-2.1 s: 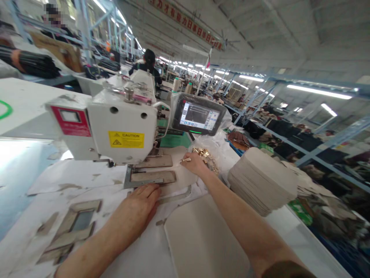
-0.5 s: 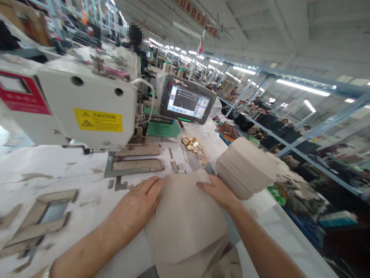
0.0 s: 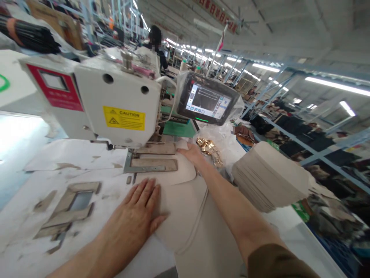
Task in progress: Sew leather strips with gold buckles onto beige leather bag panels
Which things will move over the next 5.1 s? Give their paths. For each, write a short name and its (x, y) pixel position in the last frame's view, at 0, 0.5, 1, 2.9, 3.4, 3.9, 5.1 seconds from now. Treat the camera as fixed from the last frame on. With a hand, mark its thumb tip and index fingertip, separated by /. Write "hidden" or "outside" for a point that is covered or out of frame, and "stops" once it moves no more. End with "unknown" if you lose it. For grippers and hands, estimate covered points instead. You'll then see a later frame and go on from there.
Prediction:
beige leather panel: (169, 166) (167, 164) (166, 164) (208, 172) (208, 172) (208, 172) (161, 161)
thin stack of beige leather panels: (194, 228) (183, 222) (178, 226) (232, 239) (198, 206) (155, 257) (167, 230)
left hand: (164, 214)/(160, 187) (166, 222)/(162, 210) (157, 211)/(156, 195) unknown
right hand: (178, 149)/(179, 150) (176, 147)/(176, 148) (176, 146)/(175, 147) outside/(254, 227) (216, 230)/(213, 211) (183, 243)/(185, 215) (188, 185)/(184, 184)

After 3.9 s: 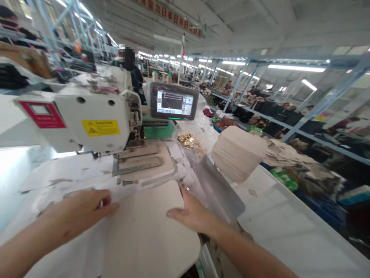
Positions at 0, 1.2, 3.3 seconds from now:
thin stack of beige leather panels: (150, 232) (149, 206) (149, 206)
right hand: (171, 216)/(172, 197) (172, 174)/(169, 175) (171, 164)/(168, 162)

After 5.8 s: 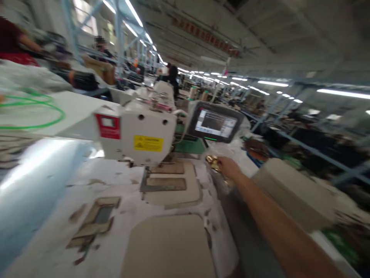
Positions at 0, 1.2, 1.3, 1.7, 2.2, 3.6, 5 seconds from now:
beige leather strip: hidden hidden (153, 182) (181, 174) (180, 185) (175, 175) (173, 175)
gold buckle: hidden (211, 159) (210, 158) (201, 171) (190, 180) (187, 174) (189, 175)
right hand: (220, 164)/(217, 164) (215, 164)/(212, 165) (213, 161)/(210, 162) (203, 167)/(201, 169) (185, 184)/(186, 183) (180, 173)/(185, 176) (186, 174)/(193, 177)

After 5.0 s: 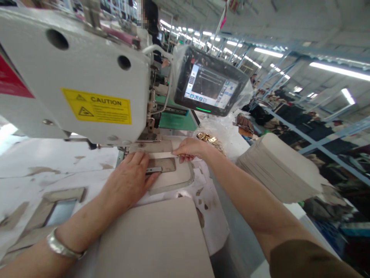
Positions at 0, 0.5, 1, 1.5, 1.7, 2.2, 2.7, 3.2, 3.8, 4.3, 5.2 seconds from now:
beige leather panel: (165, 170) (165, 170) (165, 170) (165, 170) (165, 170) (165, 170) (165, 170) (165, 170) (165, 170) (165, 170) (156, 170)
beige leather strip: (156, 155) (160, 155) (157, 155) (152, 157) (158, 155) (159, 155) (160, 155) (159, 156) (153, 156) (153, 155) (147, 155)
left hand: (158, 171)/(149, 158) (165, 169)/(158, 161) (159, 170)/(152, 162) (169, 170)/(167, 159) (162, 172)/(160, 159) (160, 171)/(159, 158) (160, 171)/(160, 159) (161, 171)/(159, 158) (166, 170)/(167, 158) (157, 171)/(153, 162) (140, 172)/(134, 170)
right hand: (173, 154)/(180, 156) (172, 154)/(179, 156) (173, 153)/(179, 155) (172, 155)/(177, 158) (170, 156)/(174, 160) (171, 151)/(175, 150) (170, 153)/(177, 152) (172, 154)/(177, 153) (171, 157)/(176, 158) (173, 157)/(176, 159) (169, 157)/(172, 159)

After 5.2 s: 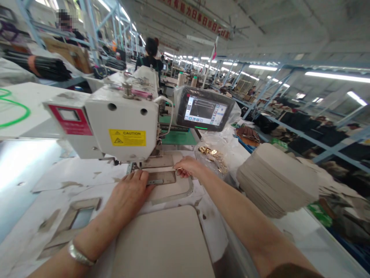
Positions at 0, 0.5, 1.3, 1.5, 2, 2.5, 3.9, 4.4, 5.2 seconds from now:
beige leather panel: (164, 181) (141, 186) (146, 181) (154, 179) (165, 178) (166, 178) hidden hidden hidden
beige leather strip: (156, 169) (136, 172) (141, 168) (149, 167) (159, 166) (161, 168) hidden hidden hidden
gold buckle: (177, 169) (159, 171) (163, 166) (171, 166) (181, 165) (180, 167) hidden hidden hidden
beige leather panel: hidden hidden hidden hidden hidden hidden (176, 254) (209, 208) (176, 179)
left hand: (150, 184)/(145, 182) (131, 186)/(119, 187) (130, 182)/(126, 182) (131, 184)/(133, 185) (145, 191)/(145, 197) (160, 223)/(165, 213) (174, 213)/(172, 218) (166, 223)/(174, 206) (168, 229)/(171, 208)
right hand: (175, 170)/(176, 171) (156, 171)/(158, 173) (160, 167)/(161, 169) (168, 167)/(170, 169) (177, 166)/(179, 168) (179, 168)/(181, 169) (237, 242)/(234, 217) (219, 186)/(216, 189) unknown

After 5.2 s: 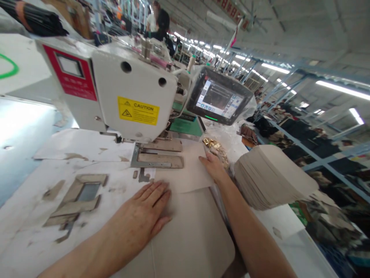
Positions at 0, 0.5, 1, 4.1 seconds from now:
beige leather panel: (179, 166) (167, 165) stops
left hand: (167, 214)/(172, 194) (165, 207)/(159, 185) (161, 199)/(158, 190) unknown

